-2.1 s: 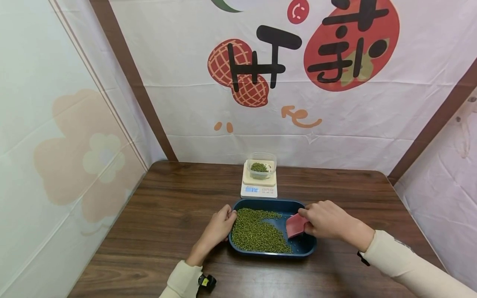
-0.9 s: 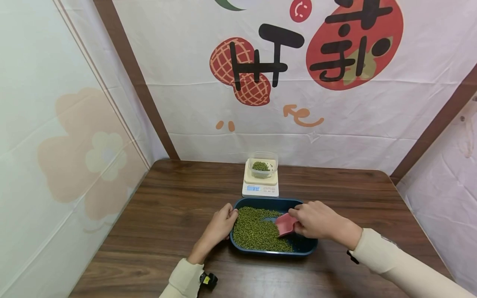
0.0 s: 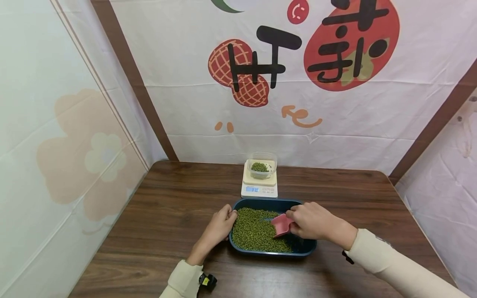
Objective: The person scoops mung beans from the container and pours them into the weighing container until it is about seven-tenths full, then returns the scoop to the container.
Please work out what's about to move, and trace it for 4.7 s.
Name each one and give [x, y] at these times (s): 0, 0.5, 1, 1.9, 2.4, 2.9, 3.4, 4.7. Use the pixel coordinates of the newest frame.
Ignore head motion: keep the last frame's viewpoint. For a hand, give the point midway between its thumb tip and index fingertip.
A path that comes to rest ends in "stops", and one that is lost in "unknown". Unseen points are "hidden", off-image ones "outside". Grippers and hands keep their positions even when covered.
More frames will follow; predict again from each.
pink plastic scoop: [282, 224] [281, 225] [278, 225] [274, 225] [271, 225] [267, 224] [264, 223] [256, 223]
right hand: [283, 222] [281, 223] [278, 224] [273, 224] [268, 223] [264, 223] [260, 224] [250, 223]

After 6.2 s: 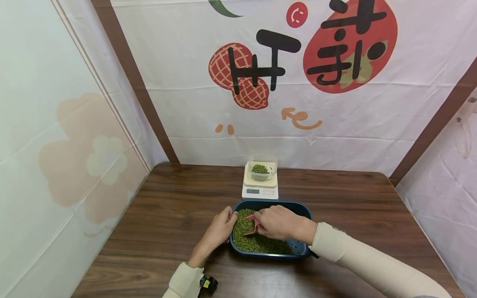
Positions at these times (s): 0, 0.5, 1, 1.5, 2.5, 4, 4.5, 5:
pink plastic scoop: [254, 224] [255, 225] [255, 225] [255, 226] [254, 222] hidden [263, 204] [263, 198]
right hand: [250, 226] [251, 227] [253, 227] [254, 227] [259, 223] unknown

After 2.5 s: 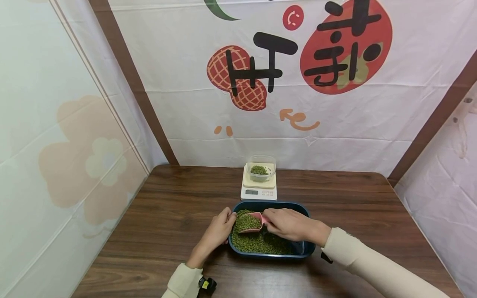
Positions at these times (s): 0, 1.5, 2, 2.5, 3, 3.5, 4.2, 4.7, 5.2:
pink plastic scoop: [252, 223] hidden [261, 204] [262, 198] [262, 193] [264, 188] [266, 183] [268, 178] [269, 174]

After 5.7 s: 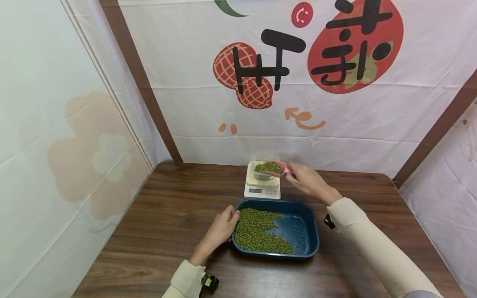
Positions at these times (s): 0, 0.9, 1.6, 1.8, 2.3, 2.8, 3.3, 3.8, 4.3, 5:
right hand: [280, 174] [281, 171] [281, 169] [281, 169] [279, 167] [279, 167] stops

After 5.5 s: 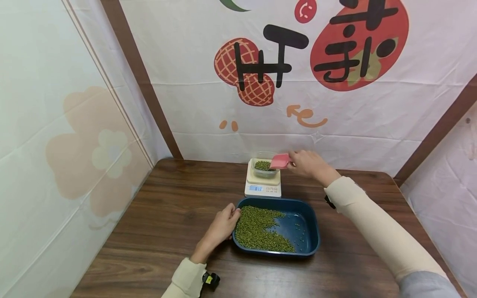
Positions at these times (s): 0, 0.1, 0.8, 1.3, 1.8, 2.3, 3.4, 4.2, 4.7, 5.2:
pink plastic scoop: [280, 161] [281, 162] [283, 170] [283, 184] [286, 199] [293, 212] [305, 230] [298, 235] [294, 235] [290, 236]
right hand: [281, 163] [282, 164] [287, 174] [288, 187] [292, 200] [297, 211] [306, 226] [301, 232] [297, 233] [292, 235]

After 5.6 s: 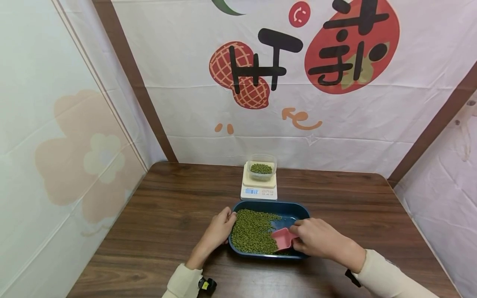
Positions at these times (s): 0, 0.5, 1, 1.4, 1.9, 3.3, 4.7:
pink plastic scoop: [282, 238] [279, 238] [274, 238] [271, 238] [267, 238] [255, 236] [253, 237]
right hand: [284, 239] [280, 239] [276, 239] [273, 238] [267, 238] [252, 238] [254, 237]

